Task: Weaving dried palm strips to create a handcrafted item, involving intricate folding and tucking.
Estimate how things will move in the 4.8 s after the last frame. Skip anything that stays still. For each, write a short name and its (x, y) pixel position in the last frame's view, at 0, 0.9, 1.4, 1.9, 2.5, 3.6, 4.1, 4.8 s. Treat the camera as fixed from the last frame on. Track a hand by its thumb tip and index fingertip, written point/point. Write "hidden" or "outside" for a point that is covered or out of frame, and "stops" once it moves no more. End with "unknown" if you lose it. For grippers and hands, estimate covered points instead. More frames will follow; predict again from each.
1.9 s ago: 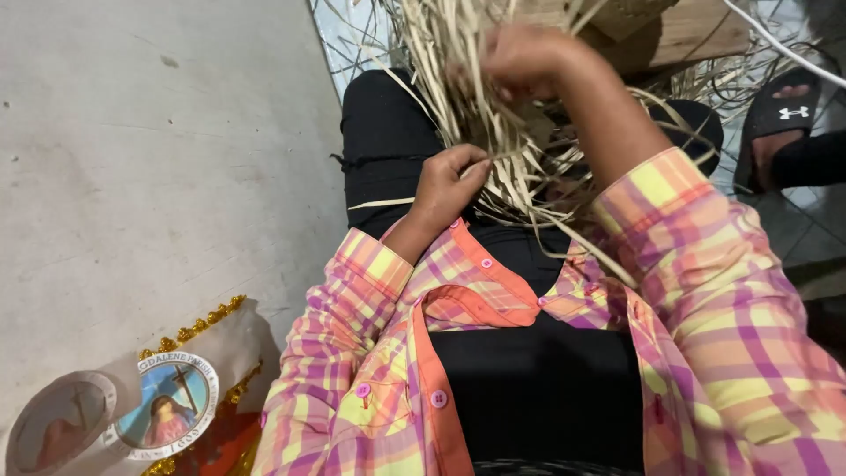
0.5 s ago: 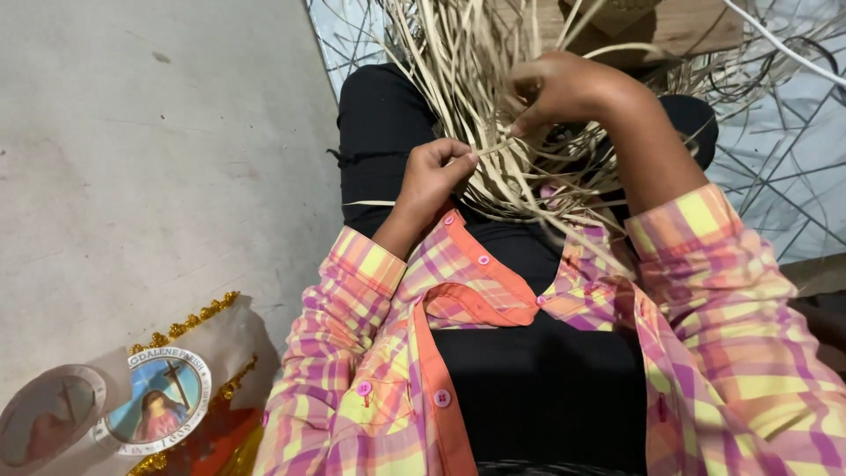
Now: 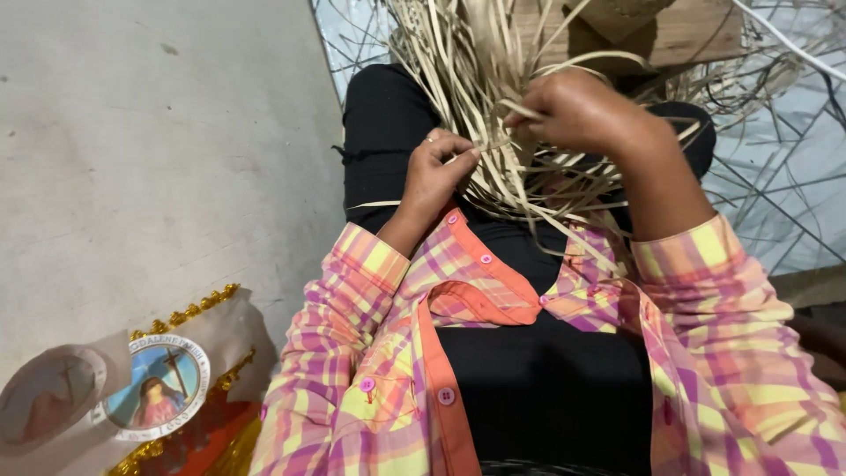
left hand: (475, 157)/(473, 156) (486, 164)/(487, 160) (468, 159)/(468, 158) (466, 159)/(465, 161) (474, 170)/(470, 171) (476, 173)/(479, 175) (479, 170)/(482, 164) (469, 165)/(476, 158)
right hand: (524, 139)/(519, 130) (559, 67)/(569, 54) (511, 134)/(495, 114) (492, 136)/(483, 104) (468, 128)/(470, 131) (517, 199)/(502, 196) (513, 154)/(516, 154) (499, 185)/(503, 179)

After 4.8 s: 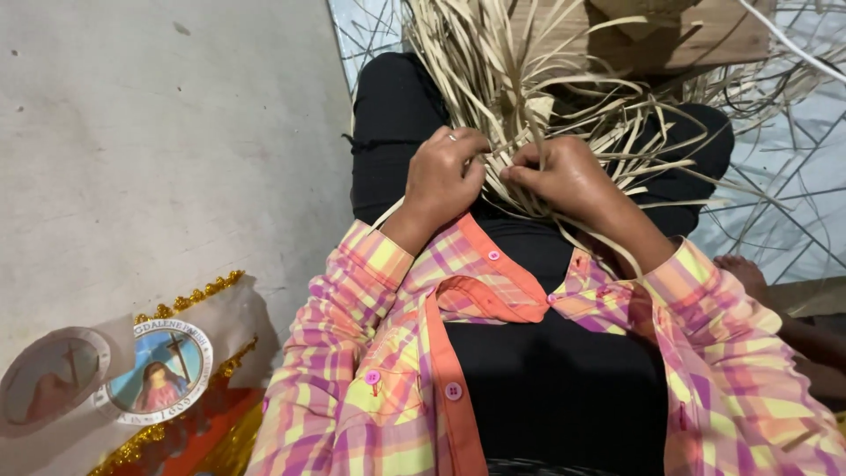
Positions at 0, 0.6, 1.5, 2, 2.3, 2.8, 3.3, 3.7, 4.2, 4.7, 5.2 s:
partly woven palm strip piece: (513, 116) (507, 115) (509, 119) (517, 116) (513, 109) (510, 111) (507, 108) (503, 100) (500, 108) stops
left hand: (480, 159)/(487, 151) (494, 152)/(490, 157) (484, 140)/(486, 133) (497, 144)/(496, 138) (496, 130)/(500, 124) (492, 134)/(499, 124) (483, 132)/(494, 121) (491, 147)/(492, 137) (489, 145)/(488, 141) (489, 157)/(488, 153) (495, 139)/(501, 139)
right hand: (508, 180)/(513, 174) (488, 144)/(498, 144) (508, 221)/(511, 212) (595, 150)/(581, 135) (498, 197)/(492, 195) (495, 168)/(510, 193) (492, 171)/(498, 167) (497, 122)/(491, 124) (511, 117)/(512, 118) (490, 120)/(485, 118) (505, 179)/(507, 173)

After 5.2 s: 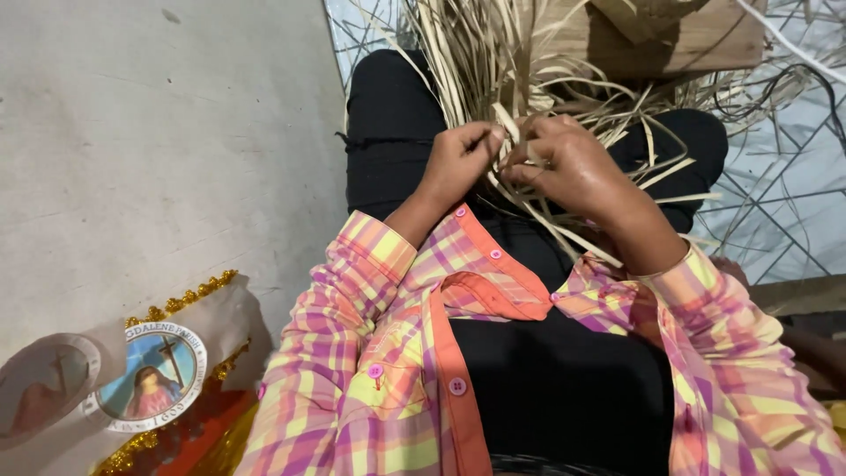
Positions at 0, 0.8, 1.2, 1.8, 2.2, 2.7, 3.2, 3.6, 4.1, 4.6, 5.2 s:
left hand: (499, 137)/(504, 137) (503, 130)/(490, 151) (501, 135)/(492, 146) (502, 150)/(490, 159) (502, 163)/(489, 165) (512, 141)/(512, 140) (497, 133)/(508, 126) (506, 164)/(520, 147) (508, 164)/(497, 168) (512, 142)/(511, 150) (508, 139)/(512, 135)
right hand: (508, 178)/(511, 172) (517, 169)/(517, 182) (516, 164)/(521, 154) (519, 130)/(515, 120) (504, 110)/(506, 110) (513, 220)/(514, 201) (534, 161)/(531, 155) (553, 86)/(542, 77) (517, 130)/(517, 123) (530, 161)/(534, 152) (525, 160)/(534, 151)

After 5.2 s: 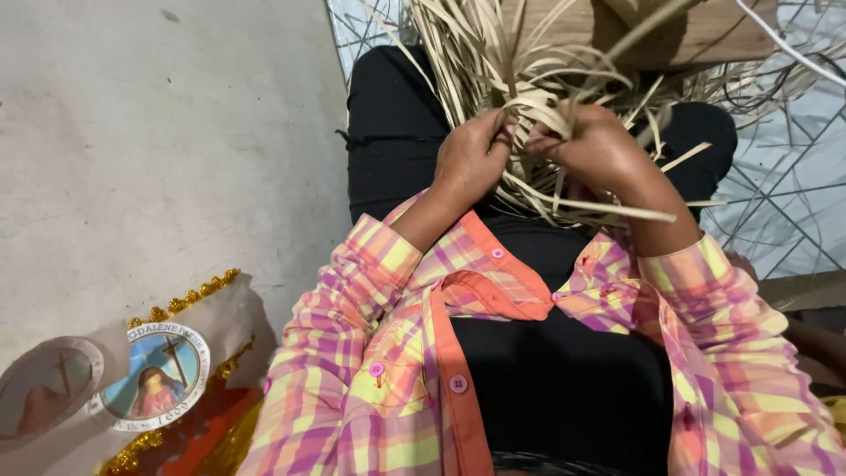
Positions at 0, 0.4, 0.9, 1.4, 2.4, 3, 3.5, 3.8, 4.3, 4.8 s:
partly woven palm strip piece: (516, 106) (515, 107) (508, 109) (512, 112) (507, 111) (504, 116) (501, 110) (496, 116) (495, 114) (503, 109)
left hand: (507, 132)/(510, 128) (497, 151)/(501, 135) (510, 141)/(515, 131) (500, 118)/(494, 143) (507, 122)/(494, 115) (493, 137)/(488, 120) (486, 133)/(487, 109) (482, 130)/(488, 122) (468, 126)/(468, 118) (481, 137)/(478, 135)
right hand: (524, 153)/(533, 144) (539, 110)/(546, 108) (530, 112)/(520, 88) (576, 66)/(554, 84) (491, 184)/(522, 194) (504, 174)/(533, 168) (501, 149)/(517, 148) (505, 108)/(506, 94) (496, 175)/(497, 168) (542, 92)/(533, 65)

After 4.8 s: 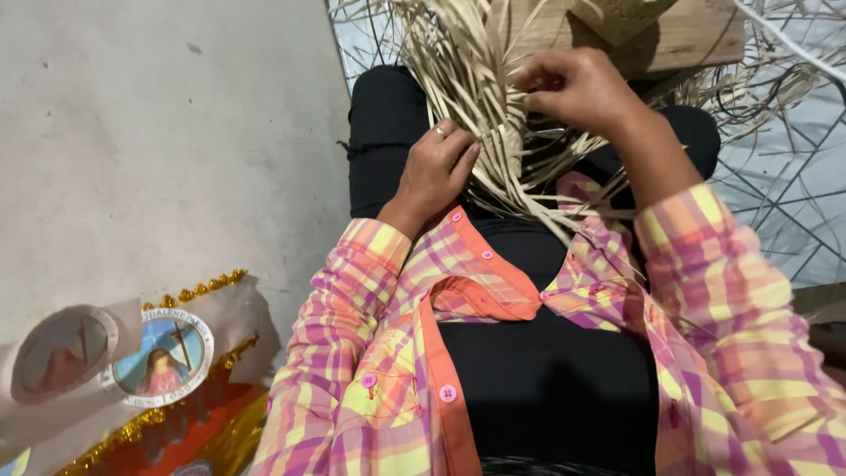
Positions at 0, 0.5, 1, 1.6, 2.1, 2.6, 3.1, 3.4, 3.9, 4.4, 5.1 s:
left hand: (476, 148)/(473, 146) (482, 149)/(476, 150) (477, 143)/(468, 151) (474, 145)/(467, 154) (473, 144)/(466, 157) (464, 143)/(462, 150) (458, 141)/(458, 141) (445, 131)/(443, 129) (474, 132)/(481, 133) (487, 157)/(478, 143) (482, 152)/(486, 148)
right hand: (532, 105)/(523, 81) (539, 148)/(550, 131) (509, 128)/(513, 117) (517, 147)/(508, 134) (500, 141)/(508, 134) (508, 137)/(510, 126) (510, 143)/(518, 131) (522, 137)/(525, 132) (510, 133)/(510, 128) (498, 137)/(497, 134) (501, 142)/(502, 137)

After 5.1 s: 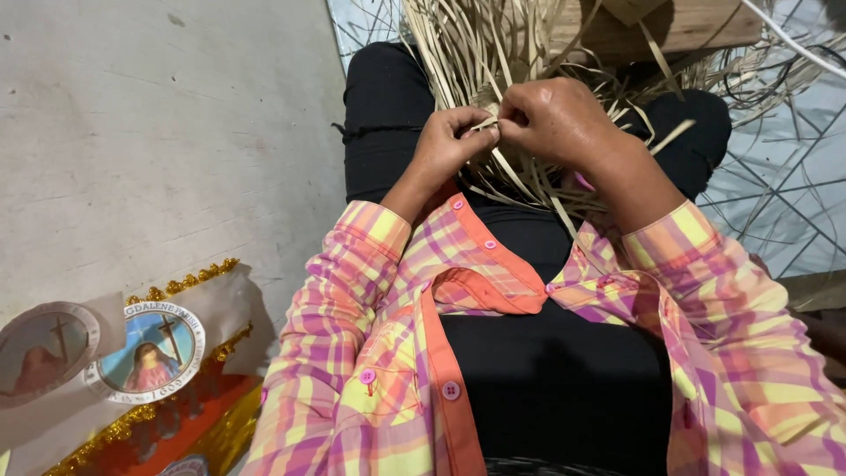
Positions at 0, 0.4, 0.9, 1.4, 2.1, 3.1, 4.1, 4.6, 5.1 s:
left hand: (492, 136)/(495, 132) (485, 132)/(489, 124) (498, 133)/(495, 127) (487, 128)/(487, 130) (507, 148)/(481, 155) (484, 127)/(489, 125) (484, 123)/(489, 112) (487, 118)/(485, 113) (435, 54)/(431, 53)
right hand: (513, 126)/(513, 121) (501, 143)/(518, 139) (504, 171)/(495, 160) (510, 123)/(502, 87) (499, 102)/(495, 105) (505, 118)/(515, 118) (505, 82)/(512, 79) (501, 164)/(490, 169) (502, 199)/(490, 196)

